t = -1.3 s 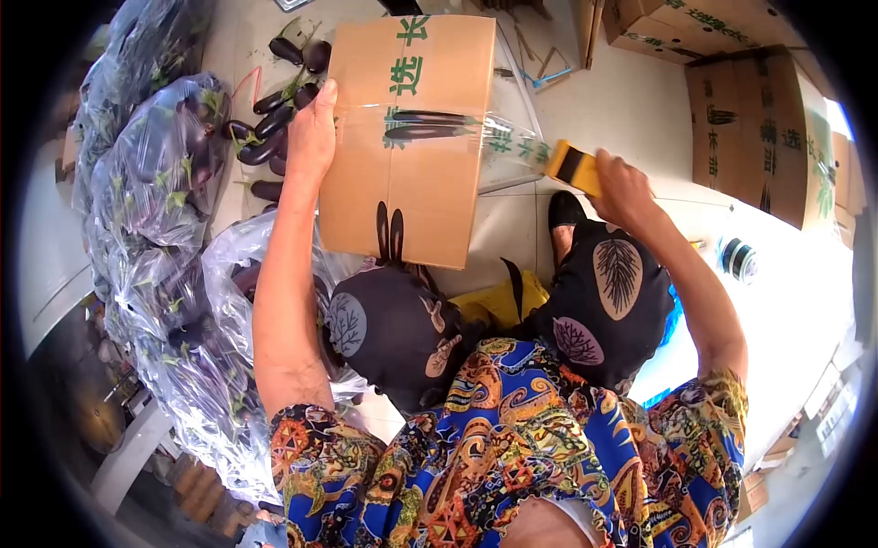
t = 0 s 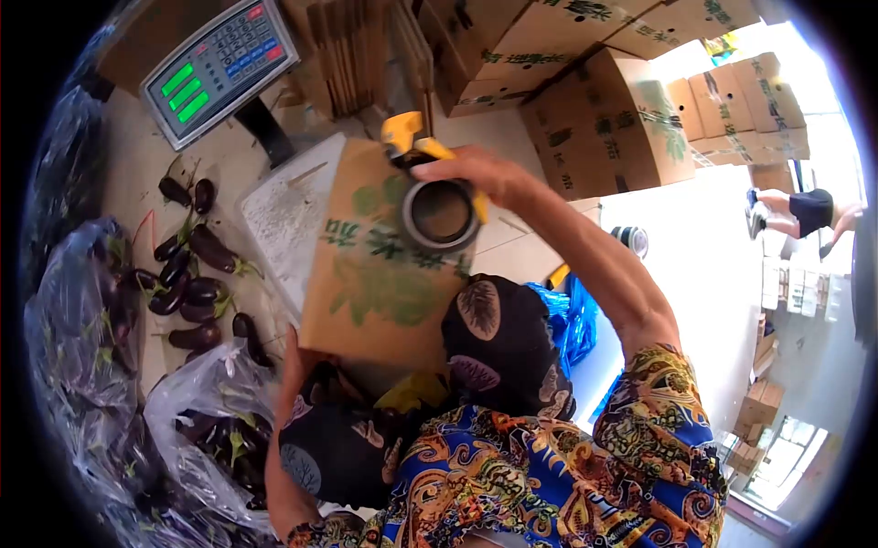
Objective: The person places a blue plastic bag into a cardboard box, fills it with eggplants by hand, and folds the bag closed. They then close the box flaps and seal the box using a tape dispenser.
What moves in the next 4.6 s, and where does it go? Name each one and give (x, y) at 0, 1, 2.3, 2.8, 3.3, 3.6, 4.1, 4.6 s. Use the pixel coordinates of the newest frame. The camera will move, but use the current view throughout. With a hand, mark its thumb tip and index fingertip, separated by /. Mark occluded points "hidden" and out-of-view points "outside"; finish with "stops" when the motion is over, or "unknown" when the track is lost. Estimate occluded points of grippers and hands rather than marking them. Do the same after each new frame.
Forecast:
cardboard box with green print: (384, 260) (368, 245) stops
yellow tape dispenser: (432, 185) (478, 203) (344, 230) (330, 248) (322, 245) (329, 245) (335, 244) (346, 231)
left hand: (280, 319)/(292, 317) (238, 219)/(257, 212) (295, 235)/(302, 233) (185, 302)/(193, 306) (207, 283)/(217, 288) (265, 262)/(271, 267) (285, 248)/(281, 241) (249, 202)/(264, 180)
right hand: (419, 173)/(422, 182) (483, 183)/(468, 188) (370, 269)/(364, 203) (367, 273)/(344, 217) (355, 269)/(332, 219) (355, 267)/(336, 224) (354, 269)/(336, 221) (367, 259)/(355, 209)

